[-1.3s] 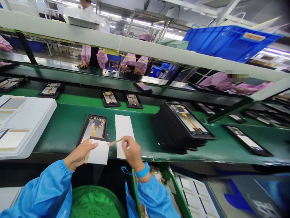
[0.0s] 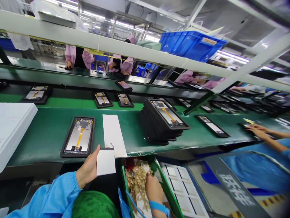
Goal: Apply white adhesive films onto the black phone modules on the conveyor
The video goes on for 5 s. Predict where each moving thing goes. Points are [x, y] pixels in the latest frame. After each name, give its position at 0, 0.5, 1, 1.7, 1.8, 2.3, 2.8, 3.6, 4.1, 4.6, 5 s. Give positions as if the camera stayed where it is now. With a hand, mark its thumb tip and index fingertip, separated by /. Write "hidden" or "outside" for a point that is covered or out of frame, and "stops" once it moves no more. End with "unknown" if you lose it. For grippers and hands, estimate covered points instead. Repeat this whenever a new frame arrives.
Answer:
black phone module: [79, 137] [79, 137] [79, 137] [79, 137] [79, 137] [79, 137] [79, 137] [81, 131] [89, 97] [94, 96] [94, 96]
black phone module: [124, 99] [124, 99] [124, 99] [124, 99] [124, 99] [124, 99] [124, 99] [124, 99] [124, 99] [137, 90] [123, 96]
white adhesive film with black edge: [106, 162] [90, 155] [54, 146] [76, 130] [76, 131] [76, 131] [75, 133] [80, 133] [89, 97] [94, 97] [94, 97]
left hand: [101, 145]/[111, 148] [88, 149]/[88, 141] [53, 140]/[53, 140] [79, 126]/[78, 127] [79, 126]/[78, 128] [79, 126]/[78, 127] [79, 127]/[78, 127] [76, 129]/[72, 121] [87, 95]/[81, 94] [106, 102]/[106, 102] [124, 99]/[122, 101]
right hand: [148, 177]/[145, 178] [99, 158]/[96, 148] [79, 135]/[79, 132] [92, 122]/[93, 120] [93, 123]/[94, 122] [91, 130]/[90, 129] [86, 137]/[84, 135] [89, 139]/[91, 128] [137, 105]/[139, 102] [138, 97]/[140, 97] [119, 108]/[118, 107]

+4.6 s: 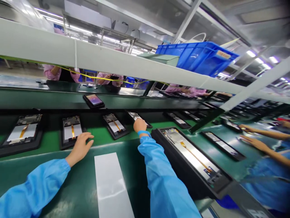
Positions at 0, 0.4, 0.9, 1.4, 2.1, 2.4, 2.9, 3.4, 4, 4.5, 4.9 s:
black phone module: [137, 117] [122, 149] outside outside stops
small clear tape piece: hidden hidden hidden hidden outside outside [39, 207] [34, 204] hidden hidden hidden
left hand: [94, 141]/[94, 138] [122, 140]/[118, 140] outside outside outside outside outside outside/[38, 217] unknown
right hand: [137, 122]/[139, 122] [115, 162]/[114, 157] outside outside outside [52, 217]/[60, 206] [44, 206]/[45, 202] [46, 198]/[50, 193] [47, 191]/[55, 185] outside outside

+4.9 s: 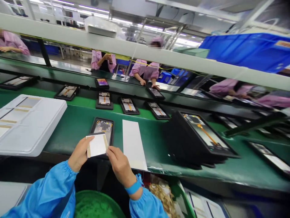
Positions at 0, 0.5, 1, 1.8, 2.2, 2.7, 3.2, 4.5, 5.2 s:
white adhesive film with black edge: [97, 145] [108, 157] [113, 153] [122, 173] [125, 168] [92, 158] [86, 147] [100, 140] [100, 141]
tan backing strip: [106, 142] [117, 157] [110, 159] hidden hidden hidden hidden hidden hidden
left hand: [96, 137]/[97, 137] [111, 150]/[114, 148] [112, 145]/[115, 141] [118, 152]/[133, 164] [121, 153]/[131, 154] [87, 151]/[87, 145] [84, 138]/[84, 134] [101, 132]/[100, 130] [97, 132]/[93, 124]
right hand: [110, 156]/[105, 151] [125, 160]/[124, 162] [110, 171]/[105, 166] [172, 202]/[170, 202] [125, 185]/[130, 166] [99, 153]/[99, 142] [106, 132]/[104, 132] [107, 140]/[106, 138] [106, 144]/[107, 139]

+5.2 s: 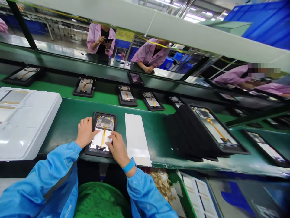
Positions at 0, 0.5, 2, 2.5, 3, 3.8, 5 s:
black phone module: [102, 134] [107, 120] [121, 93] [121, 93] [127, 95] stops
black phone module: [85, 86] [85, 86] [94, 91] [100, 90] [99, 102] [97, 132] [97, 132]
white adhesive film with black edge: [101, 139] [108, 124] [122, 93] [121, 94] [127, 97] stops
left hand: [97, 130]/[93, 121] [102, 116]/[96, 108] [92, 90]/[84, 92] [99, 90]/[94, 90] unknown
right hand: [108, 143]/[109, 138] [139, 136]/[139, 125] [128, 101]/[127, 100] [109, 98]/[110, 94] [127, 106]/[125, 101] [147, 165]/[144, 161] [120, 139]/[124, 137]

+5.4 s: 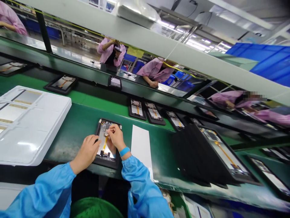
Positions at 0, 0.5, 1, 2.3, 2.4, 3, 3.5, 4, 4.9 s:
white adhesive film with black edge: hidden hidden outside [32, 145] [62, 146] [109, 160] [116, 171] [121, 168] [137, 195]
tan backing strip: hidden hidden hidden [48, 140] [75, 141] [119, 159] [155, 161] [120, 181] hidden
left hand: [98, 146]/[103, 142] [102, 138]/[107, 133] [106, 140]/[108, 132] [13, 140]/[17, 136] [55, 142]/[55, 142] [110, 153]/[109, 149] [118, 162]/[120, 158] [121, 160]/[124, 155] [135, 174]/[147, 180]
right hand: [108, 130]/[110, 128] [108, 129]/[109, 128] [107, 128]/[109, 127] [107, 161]/[104, 155] [106, 165]/[103, 160] [128, 179]/[121, 173] [155, 167]/[153, 165] [122, 196]/[117, 192] [171, 210]/[170, 206]

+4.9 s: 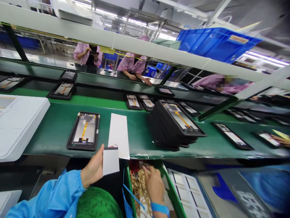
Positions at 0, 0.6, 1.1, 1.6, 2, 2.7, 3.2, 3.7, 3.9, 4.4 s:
black phone module: [85, 131] [85, 131] [85, 131] [85, 131] [85, 131] [85, 131] [85, 131] [86, 130] [96, 117] [109, 96]
white adhesive film with black edge: [111, 161] [81, 153] [68, 142] [86, 132] [87, 131] [86, 132] [86, 134] [87, 133] [96, 119] [109, 97]
left hand: [105, 144]/[117, 147] [71, 144]/[75, 140] [63, 132]/[65, 130] [83, 123]/[82, 121] [85, 123]/[83, 120] [84, 123]/[83, 121] [83, 125]/[82, 122] [81, 128]/[77, 121] [91, 113]/[86, 107] [89, 91]/[83, 90]
right hand: [144, 170]/[144, 169] [91, 145]/[92, 135] [87, 122]/[85, 122] [93, 119]/[93, 118] [96, 123]/[96, 123] [91, 131]/[89, 129] [90, 134]/[88, 130] [94, 134]/[95, 126] [108, 125]/[110, 120] [119, 128]/[118, 126]

